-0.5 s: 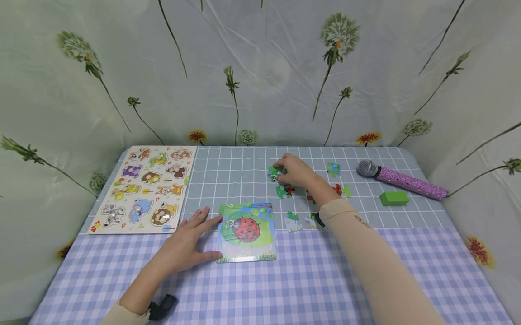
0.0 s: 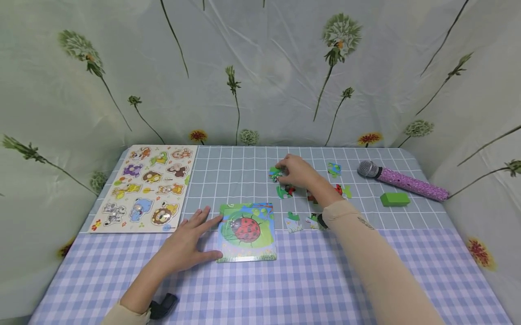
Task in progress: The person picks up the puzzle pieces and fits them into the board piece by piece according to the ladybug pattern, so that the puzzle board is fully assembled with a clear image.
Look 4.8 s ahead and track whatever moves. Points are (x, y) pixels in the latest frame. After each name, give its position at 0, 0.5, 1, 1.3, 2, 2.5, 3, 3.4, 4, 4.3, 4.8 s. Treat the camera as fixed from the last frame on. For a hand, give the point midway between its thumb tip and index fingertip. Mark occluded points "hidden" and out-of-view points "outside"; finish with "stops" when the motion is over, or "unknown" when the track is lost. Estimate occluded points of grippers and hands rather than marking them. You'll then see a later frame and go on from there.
green corner puzzle piece with ladybug eye: (275, 172) (271, 180) (261, 195) (252, 206) (240, 218) (235, 218) (232, 216) stops
right hand: (275, 174) (271, 180) (261, 194) (252, 206) (242, 219) (237, 219) (233, 219) (232, 219) stops

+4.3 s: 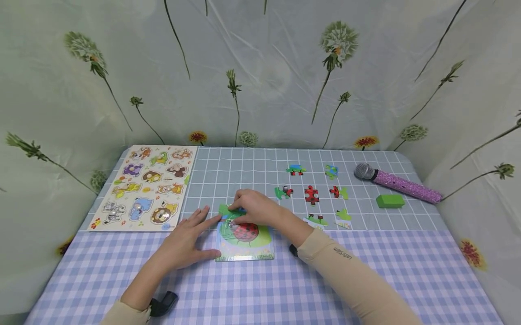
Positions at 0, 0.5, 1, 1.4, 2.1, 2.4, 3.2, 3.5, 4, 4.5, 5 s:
right hand: (227, 218) (226, 219) (233, 210) (250, 188) (280, 167) (288, 165) (293, 167) (294, 168) stops

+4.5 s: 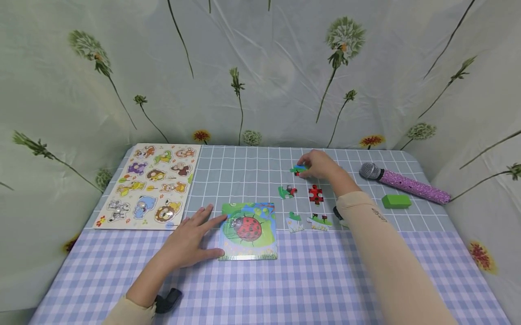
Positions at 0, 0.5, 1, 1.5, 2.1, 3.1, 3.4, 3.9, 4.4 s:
blue, green and red edge puzzle piece: (299, 169) (299, 169) (300, 169) (300, 171) (301, 172) (296, 178) (307, 201) stops
right hand: (297, 170) (298, 171) (297, 171) (298, 172) (299, 174) (293, 181) (292, 187) (304, 195) (308, 199)

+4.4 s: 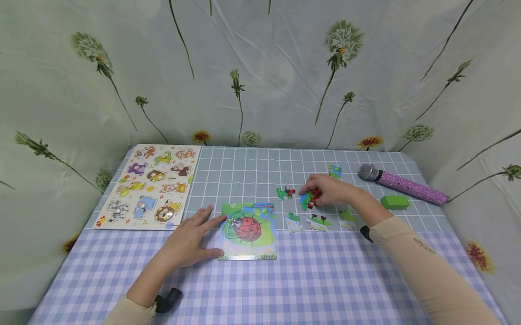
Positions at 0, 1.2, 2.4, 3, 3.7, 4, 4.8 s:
blue, green and red edge puzzle piece: (308, 200) (301, 198) (279, 200) (265, 210) (255, 213) (252, 213) (250, 213)
right hand: (307, 199) (303, 202) (282, 205) (268, 212) (258, 217) (255, 217) (248, 216)

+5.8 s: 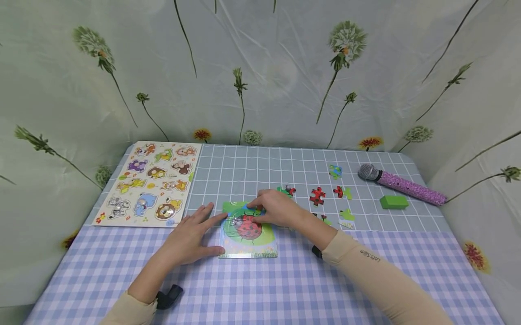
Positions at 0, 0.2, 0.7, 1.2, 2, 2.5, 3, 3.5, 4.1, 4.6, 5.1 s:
left hand: (222, 233) (222, 233) (222, 233) (223, 233) (238, 236) stops
right hand: (246, 216) (246, 216) (246, 217) (245, 215) (271, 199) (296, 187) (313, 178) (323, 174) (326, 173) (329, 171) (330, 171)

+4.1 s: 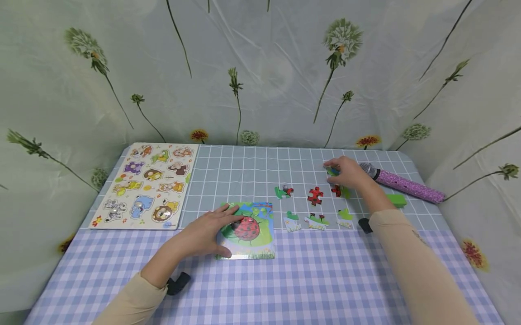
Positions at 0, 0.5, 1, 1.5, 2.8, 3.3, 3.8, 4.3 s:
blue and green corner puzzle piece: (333, 170) (333, 168) (333, 168) (333, 168) (332, 172) (331, 172) (328, 173) (321, 179)

